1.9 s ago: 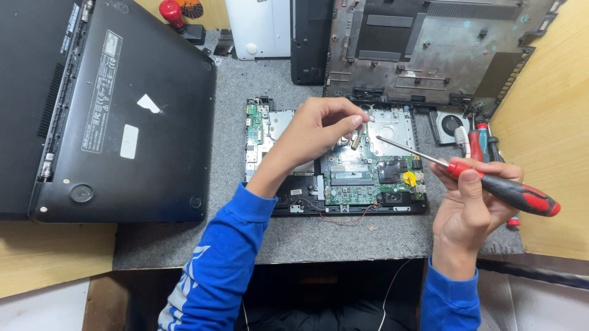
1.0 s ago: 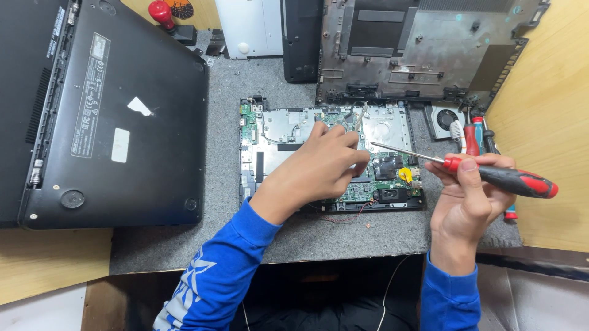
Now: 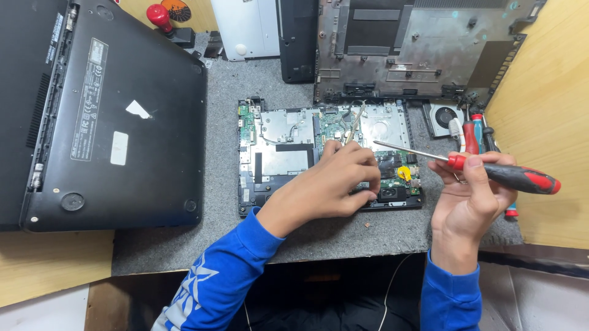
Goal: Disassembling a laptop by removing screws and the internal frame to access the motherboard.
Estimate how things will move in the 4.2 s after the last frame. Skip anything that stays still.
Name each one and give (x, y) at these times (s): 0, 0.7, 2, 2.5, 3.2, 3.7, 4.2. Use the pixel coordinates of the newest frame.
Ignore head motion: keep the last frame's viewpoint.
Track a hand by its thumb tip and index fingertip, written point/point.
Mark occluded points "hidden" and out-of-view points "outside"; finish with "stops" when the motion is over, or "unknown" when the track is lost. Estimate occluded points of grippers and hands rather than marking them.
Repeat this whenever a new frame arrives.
red and black screwdriver: (479, 167) (477, 168) (489, 198) (480, 199) stops
left hand: (373, 197)/(367, 197) (355, 197)/(378, 201) (370, 196)/(363, 198) (362, 189)/(362, 197) (369, 194)/(366, 196) stops
right hand: (471, 158)/(480, 159) (469, 157)/(475, 160) (485, 189)/(493, 191) (474, 188)/(481, 191) (469, 188)/(479, 192) stops

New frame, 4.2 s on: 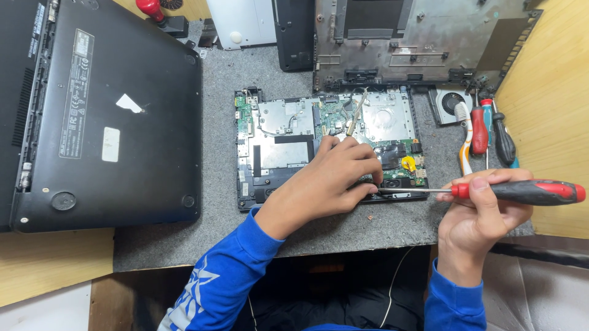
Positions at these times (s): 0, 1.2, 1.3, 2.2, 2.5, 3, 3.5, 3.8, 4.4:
red and black screwdriver: (484, 191) (487, 194) (487, 195) (485, 201) (482, 194) (446, 188) (463, 171) (448, 174) (442, 166)
left hand: (373, 188)/(372, 187) (376, 190)/(374, 192) (375, 190)/(374, 192) (363, 188)/(370, 194) (365, 187)/(370, 194) (362, 188)/(370, 193) (359, 190)/(368, 193) (366, 194)/(375, 187) (385, 190)/(394, 189)
right hand: (476, 180)/(487, 183) (481, 181)/(493, 183) (479, 180)/(489, 184) (478, 188)/(495, 188) (470, 180)/(488, 180) (402, 171)/(417, 188) (419, 156)/(440, 167) (398, 157)/(427, 183) (416, 182)/(420, 153)

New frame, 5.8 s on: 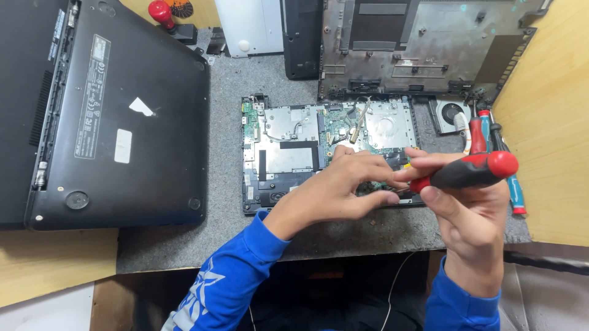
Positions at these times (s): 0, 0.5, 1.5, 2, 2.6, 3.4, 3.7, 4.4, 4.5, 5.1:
red and black screwdriver: (453, 175) (453, 173) (448, 169) (459, 189) (449, 178) (469, 182) (469, 184) (463, 183) stops
left hand: (397, 203)/(408, 190) (400, 211)/(407, 193) (392, 192)/(396, 193) (393, 193)/(388, 199) (387, 184)/(387, 179) (231, 99)/(235, 94) (228, 99)/(234, 96) (241, 59)/(247, 72) (237, 61)/(249, 67) (220, 47)/(234, 67)
right hand: (427, 191)/(420, 162) (419, 183)/(429, 161) (410, 192)/(418, 164) (388, 181)/(419, 180) (399, 182)/(423, 180) (454, 174)/(463, 170) (451, 176)/(456, 175) stops

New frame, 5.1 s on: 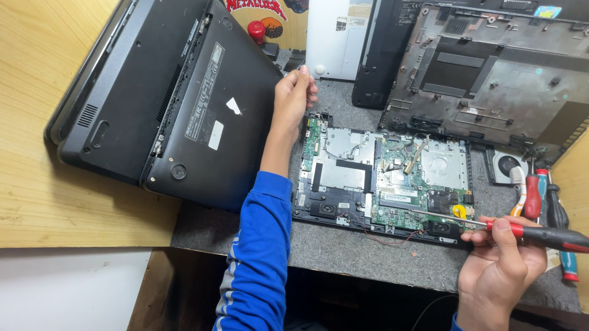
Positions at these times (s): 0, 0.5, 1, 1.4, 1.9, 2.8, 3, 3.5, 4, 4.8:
red and black screwdriver: (515, 231) (517, 231) (518, 231) (515, 228) (514, 225) (512, 226) (523, 228) (507, 220) (531, 241) (523, 238)
left hand: (306, 67)/(314, 86) (313, 66)/(321, 80) (313, 76)/(307, 88) (321, 51)/(314, 44) (324, 31)/(318, 18) (323, 74)/(323, 75) (320, 67)/(320, 69) (355, 48)/(348, 70) (433, 148)/(428, 162) (440, 161)/(422, 175)
right hand: (501, 219)/(505, 220) (501, 220)/(507, 220) (500, 220)/(504, 220) (496, 216)/(500, 218) (496, 214)/(499, 218) (495, 216)/(500, 218) (511, 216)/(511, 225) (498, 211)/(495, 214) (516, 232)/(529, 227) (507, 230)/(521, 225)

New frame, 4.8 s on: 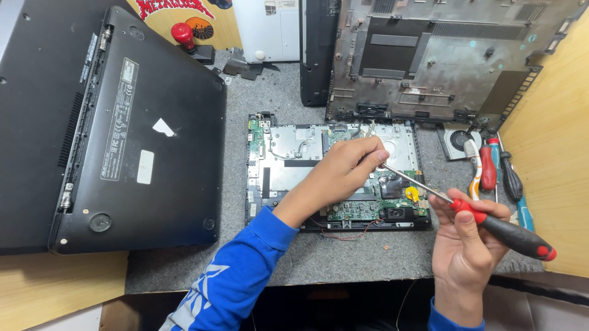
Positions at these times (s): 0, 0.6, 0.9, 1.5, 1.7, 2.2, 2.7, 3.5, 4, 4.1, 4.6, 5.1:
red and black screwdriver: (479, 217) (481, 218) (479, 217) (470, 211) (472, 212) (465, 213) (461, 213) (493, 219) (487, 214) (483, 206) (461, 71) (464, 221)
laptop bottom cover: (436, 57) (436, 57) (436, 57) (436, 57) (436, 57) (436, 57) (436, 57) (436, 57) (436, 57) (436, 57) (443, 72) (463, 165)
white laptop: (268, 29) (268, 29) (268, 29) (268, 29) (268, 29) (269, 28) (273, 12) (279, 33) (262, 36) (262, 36) (253, 27) hidden
black Acer laptop: (318, 51) (318, 51) (318, 51) (318, 51) (318, 51) (318, 51) (318, 51) (318, 51) (335, 33) (331, 39) (341, 27) (353, 17)
left hand: (386, 153)/(373, 169) (387, 154)/(371, 169) (386, 155)/(370, 169) (308, 101)/(304, 114) (239, 93)/(242, 78) (276, 48)/(227, 23) outside (272, 5)/(255, 26) (338, 3)/outside outside outside outside
right hand: (463, 212)/(475, 204) (464, 211)/(479, 205) (462, 210)/(477, 203) (453, 207)/(462, 199) (453, 208)/(463, 202) (447, 209)/(454, 202) (446, 210)/(452, 201) (504, 213)/(486, 209) (485, 208)/(476, 207) (480, 196)/(473, 199) (430, 50)/(493, 23) (420, 204)/(473, 194)

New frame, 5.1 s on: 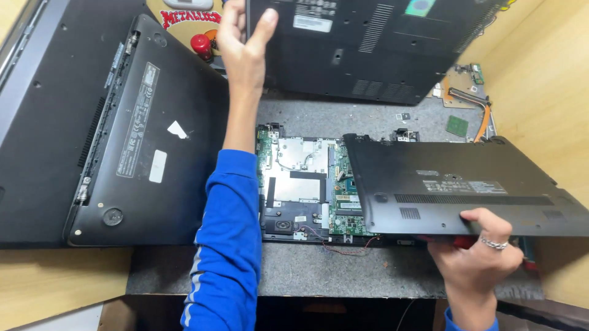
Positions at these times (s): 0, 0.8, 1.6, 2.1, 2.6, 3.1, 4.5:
red and black screwdriver: (463, 242) (461, 247) (473, 244) (482, 212) (463, 65) (481, 130) (431, 152)
laptop bottom cover: (465, 187) (469, 192) (481, 191) (497, 175) (447, 73) (440, 77) (440, 77)
black Acer laptop: (364, 41) (361, 38) (298, 63) stops
left hand: (271, 13)/(262, 8) outside (415, 118)/(430, 126) (354, 102)/(364, 108) (319, 144)/(323, 152) (330, 142)/(330, 158) (326, 145)/(329, 157)
right hand: (420, 222)/(473, 216) (432, 222)/(470, 218) (432, 224)/(475, 217) (460, 192)/(490, 178) (446, 51)/(476, 28) (477, 105)/(483, 121) (405, 139)/(426, 145)

